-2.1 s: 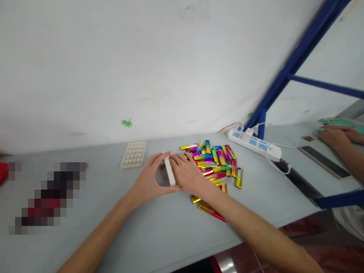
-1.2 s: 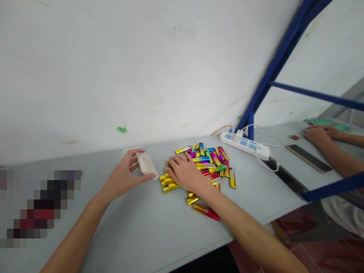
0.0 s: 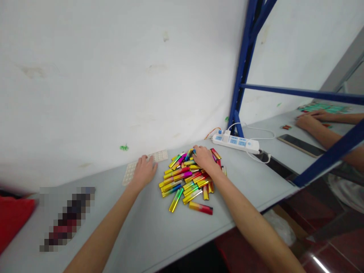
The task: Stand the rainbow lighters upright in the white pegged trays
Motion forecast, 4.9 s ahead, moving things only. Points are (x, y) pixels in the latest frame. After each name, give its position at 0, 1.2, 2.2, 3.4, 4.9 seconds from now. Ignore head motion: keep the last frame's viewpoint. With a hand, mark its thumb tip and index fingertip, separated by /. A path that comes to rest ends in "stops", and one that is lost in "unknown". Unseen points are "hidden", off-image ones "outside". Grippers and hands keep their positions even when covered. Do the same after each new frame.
white pegged tray: (131, 173) (142, 184) stops
blue and gold lighter: (192, 153) (176, 157) (156, 174) (142, 176) (142, 176)
blue and gold lighter: hidden hidden hidden (194, 149) (159, 165)
left hand: (155, 163)/(152, 158) (155, 192)/(157, 175) (153, 196)/(152, 180) stops
right hand: (195, 154)/(194, 149) (166, 154)/(178, 163) (151, 172)/(163, 176) (188, 151)/(193, 147) (151, 155)/(160, 170)

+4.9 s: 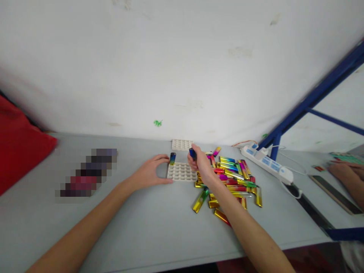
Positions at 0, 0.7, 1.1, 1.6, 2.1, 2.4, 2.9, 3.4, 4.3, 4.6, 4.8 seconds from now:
blue and gold lighter: (193, 155) (192, 158) (191, 159) (175, 161) stops
red and gold lighter: (222, 218) (222, 218) (222, 218) (222, 218) (222, 218) (222, 218) (228, 219) (215, 166) (193, 158) (184, 166) (175, 167)
right hand: (189, 141)/(192, 159) (187, 143)/(189, 163) (188, 145)/(182, 160) (171, 160)/(174, 163) (170, 163)/(178, 166) (218, 165)/(216, 168) (234, 222)/(229, 217) (215, 152)/(209, 156) (187, 151)/(188, 161) (177, 162)/(182, 170) (170, 168)/(174, 170)

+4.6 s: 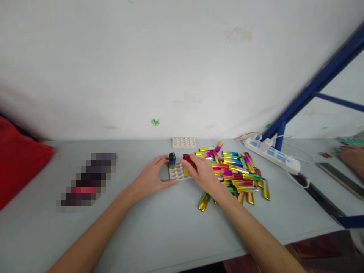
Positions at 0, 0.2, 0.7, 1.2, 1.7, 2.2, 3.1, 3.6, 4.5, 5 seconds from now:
red and gold lighter: (186, 165) (177, 166) (173, 165) stops
red and gold lighter: hidden hidden hidden (215, 164) (202, 148) (197, 158) (202, 160) (197, 161) (178, 170) (173, 169)
right hand: (178, 161)/(185, 169) (172, 168)/(176, 169) (170, 170)/(177, 170) (218, 164)/(217, 163) (204, 148)/(201, 152) (200, 147)/(198, 154) (198, 144)/(200, 164) (194, 147)/(190, 161) (172, 173)/(170, 170) (167, 171)/(172, 169)

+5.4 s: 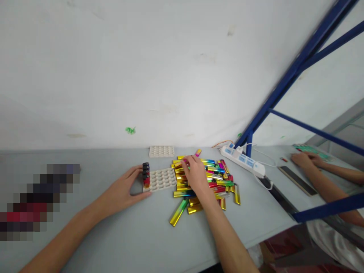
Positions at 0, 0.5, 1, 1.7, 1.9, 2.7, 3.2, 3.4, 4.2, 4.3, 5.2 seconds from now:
white pegged tray: (160, 179) (161, 180) (161, 180) (159, 181) (158, 180) (159, 180) (158, 179) (161, 179) (158, 186) stops
silver and gold lighter: (182, 158) (182, 158) (165, 162) (171, 172) (169, 171) (149, 182) (145, 186) (139, 191) stops
magenta and gold lighter: hidden hidden hidden hidden hidden hidden hidden (188, 164) (184, 158) (184, 157) (176, 167)
left hand: (149, 192)/(148, 173) (151, 192)/(149, 173) (151, 193)/(150, 174) (151, 193)/(148, 175) (151, 192)/(148, 173) (152, 193)/(148, 176) (152, 191)/(148, 176) (152, 191)/(146, 175) (144, 199)/(146, 177) (146, 199)/(147, 176) (148, 199)/(147, 176)
right hand: (182, 161)/(180, 161) (187, 158)/(183, 159) (162, 154)/(167, 161) (161, 167)/(171, 180) (158, 168)/(167, 179) (147, 181)/(155, 187) (147, 183)/(159, 187) (184, 160)/(183, 163) (186, 158)/(188, 154) (185, 153)/(187, 151) (164, 164)/(171, 175)

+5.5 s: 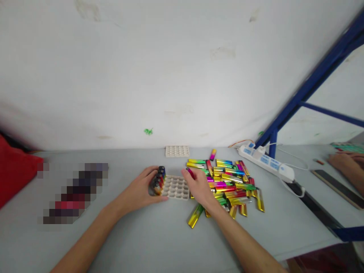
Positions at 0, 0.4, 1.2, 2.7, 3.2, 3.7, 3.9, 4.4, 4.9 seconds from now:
magenta and gold lighter: (191, 174) (193, 171) (176, 175) (172, 172) stops
silver and gold lighter: hidden hidden hidden (215, 203) (195, 162) (190, 172) (188, 176) (186, 177) (180, 171)
left hand: (165, 197)/(163, 175) (166, 197)/(164, 175) (171, 199)/(168, 177) (173, 196)/(169, 174) stops
right hand: (180, 169)/(189, 181) (184, 167)/(190, 177) (172, 178)/(175, 178) (218, 205)/(214, 204) (192, 152)/(193, 157) unknown

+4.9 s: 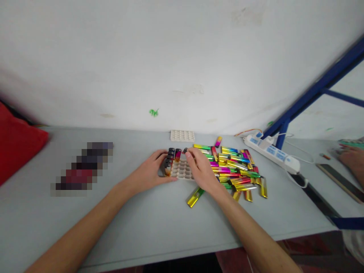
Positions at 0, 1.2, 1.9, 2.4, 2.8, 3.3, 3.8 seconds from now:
silver and gold lighter: (185, 153) (176, 159) stops
blue and gold lighter: hidden hidden (224, 153) (224, 141) (206, 154) (204, 151) (201, 148)
right hand: (185, 151)/(183, 158) (184, 153)/(188, 155) (222, 154)/(219, 152) (220, 142)/(218, 141) (201, 149)/(204, 147) (197, 147)/(204, 154) (195, 145)/(195, 157)

